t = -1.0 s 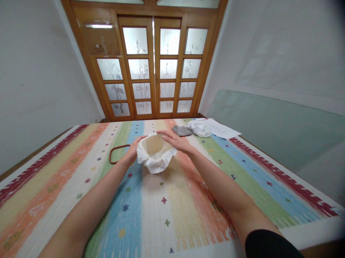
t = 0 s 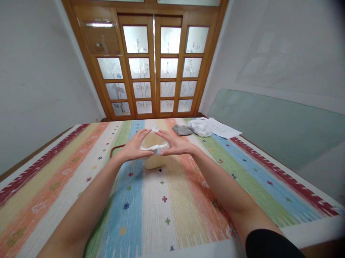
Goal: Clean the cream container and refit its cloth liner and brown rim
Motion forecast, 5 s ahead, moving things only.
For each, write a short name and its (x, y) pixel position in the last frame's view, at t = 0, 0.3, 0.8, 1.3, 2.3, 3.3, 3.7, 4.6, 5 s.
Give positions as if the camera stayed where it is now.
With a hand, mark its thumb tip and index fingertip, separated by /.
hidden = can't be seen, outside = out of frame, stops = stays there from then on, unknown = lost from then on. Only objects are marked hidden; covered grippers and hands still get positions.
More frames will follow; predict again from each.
left hand: (154, 153)/(153, 130) (152, 155)/(153, 130) (153, 156)/(148, 127) (154, 156)/(148, 129) (153, 150)/(144, 129) (143, 144)/(144, 131) (143, 138)/(144, 133) (141, 136)/(142, 136) (140, 137)/(141, 138)
right hand: (161, 156)/(155, 132) (161, 156)/(155, 131) (161, 148)/(157, 129) (171, 128)/(158, 131) (157, 148)/(159, 129) (157, 145)/(156, 137) (156, 147)/(153, 139) (155, 147)/(154, 141) (154, 149)/(153, 145)

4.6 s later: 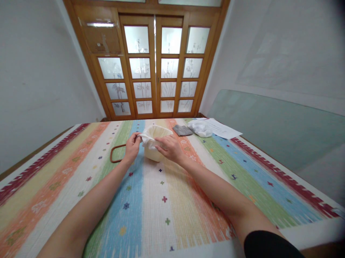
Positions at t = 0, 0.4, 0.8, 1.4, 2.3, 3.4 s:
left hand: (141, 136)/(143, 136) (140, 137)/(141, 138) (141, 137)/(138, 136) (143, 138)/(144, 131) (145, 141)/(146, 133) (152, 153)/(151, 141)
right hand: (155, 148)/(154, 141) (155, 149)/(153, 145) (155, 150)/(159, 151) (153, 152)/(160, 155) stops

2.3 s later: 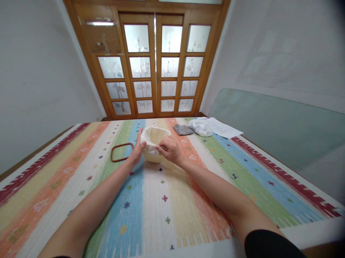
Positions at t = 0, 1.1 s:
left hand: (145, 141)/(146, 132) (153, 153)/(151, 140)

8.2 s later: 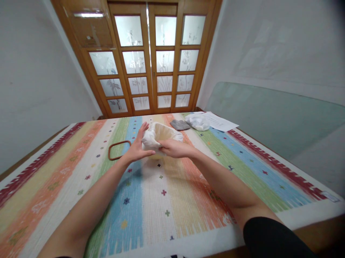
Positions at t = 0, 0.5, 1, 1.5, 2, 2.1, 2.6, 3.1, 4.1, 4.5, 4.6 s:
left hand: (157, 154)/(147, 124) (162, 152)/(157, 128) (162, 151)/(155, 130) (162, 154)/(156, 129) (158, 153)/(157, 129) (156, 152)/(156, 129) (158, 150)/(151, 129) (160, 150)/(150, 126) (161, 151)/(153, 128) (163, 154)/(160, 131) (163, 153)/(159, 131)
right hand: (160, 150)/(158, 152) (161, 148)/(161, 149) (158, 138)/(155, 140) (156, 147)/(153, 150) (159, 157)/(160, 155) (157, 151)/(159, 153) (157, 142)/(153, 144) (156, 150)/(160, 152) (154, 151)/(164, 152) (158, 130)/(161, 139) (157, 131)/(159, 139)

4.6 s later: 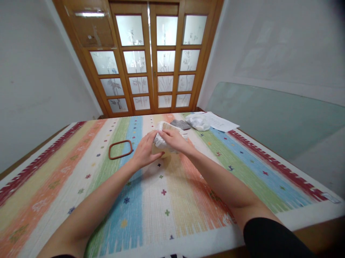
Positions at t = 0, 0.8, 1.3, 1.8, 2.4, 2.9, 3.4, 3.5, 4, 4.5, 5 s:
cream plastic container: (168, 147) (163, 147) (164, 146) (162, 144) (161, 144) (160, 146) (164, 148) (164, 148) (164, 149) (158, 145) (160, 145)
white cloth liner: (166, 135) (162, 137) (164, 136) (162, 139) (161, 142) (160, 142) (165, 145) (165, 145) (165, 147) (158, 142) (160, 142)
left hand: (163, 152)/(160, 131) (152, 138)/(149, 124) (150, 137)/(152, 127) (147, 140)/(149, 127) (150, 144)/(151, 129) (151, 141)/(150, 128) (158, 151)/(156, 131) (159, 152)/(156, 131) (160, 155)/(160, 134) (152, 143)/(150, 130) (150, 141)/(149, 129)
right hand: (158, 131)/(159, 139) (157, 138)/(156, 140) (156, 139)/(153, 142) (152, 148)/(151, 152) (152, 153)/(153, 157) (154, 142)/(152, 142) (153, 146)/(152, 146) (153, 147)/(152, 146) (155, 149)/(153, 146) (157, 137)/(154, 139) (168, 123)/(170, 130)

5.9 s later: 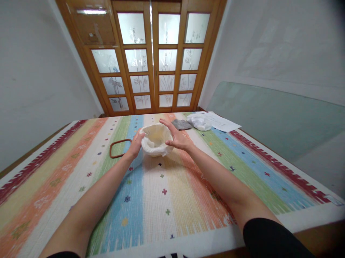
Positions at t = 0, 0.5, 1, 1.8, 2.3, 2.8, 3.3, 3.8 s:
white cloth liner: (156, 140) (154, 138) (153, 137) (154, 131) (154, 130) (156, 130) stops
right hand: (165, 145)/(159, 122) (160, 149)/(158, 126) (159, 146)/(158, 131) (160, 138)/(165, 125) (163, 136)/(166, 125) (163, 136)/(166, 126) (165, 137)/(164, 130) (164, 136)/(164, 132)

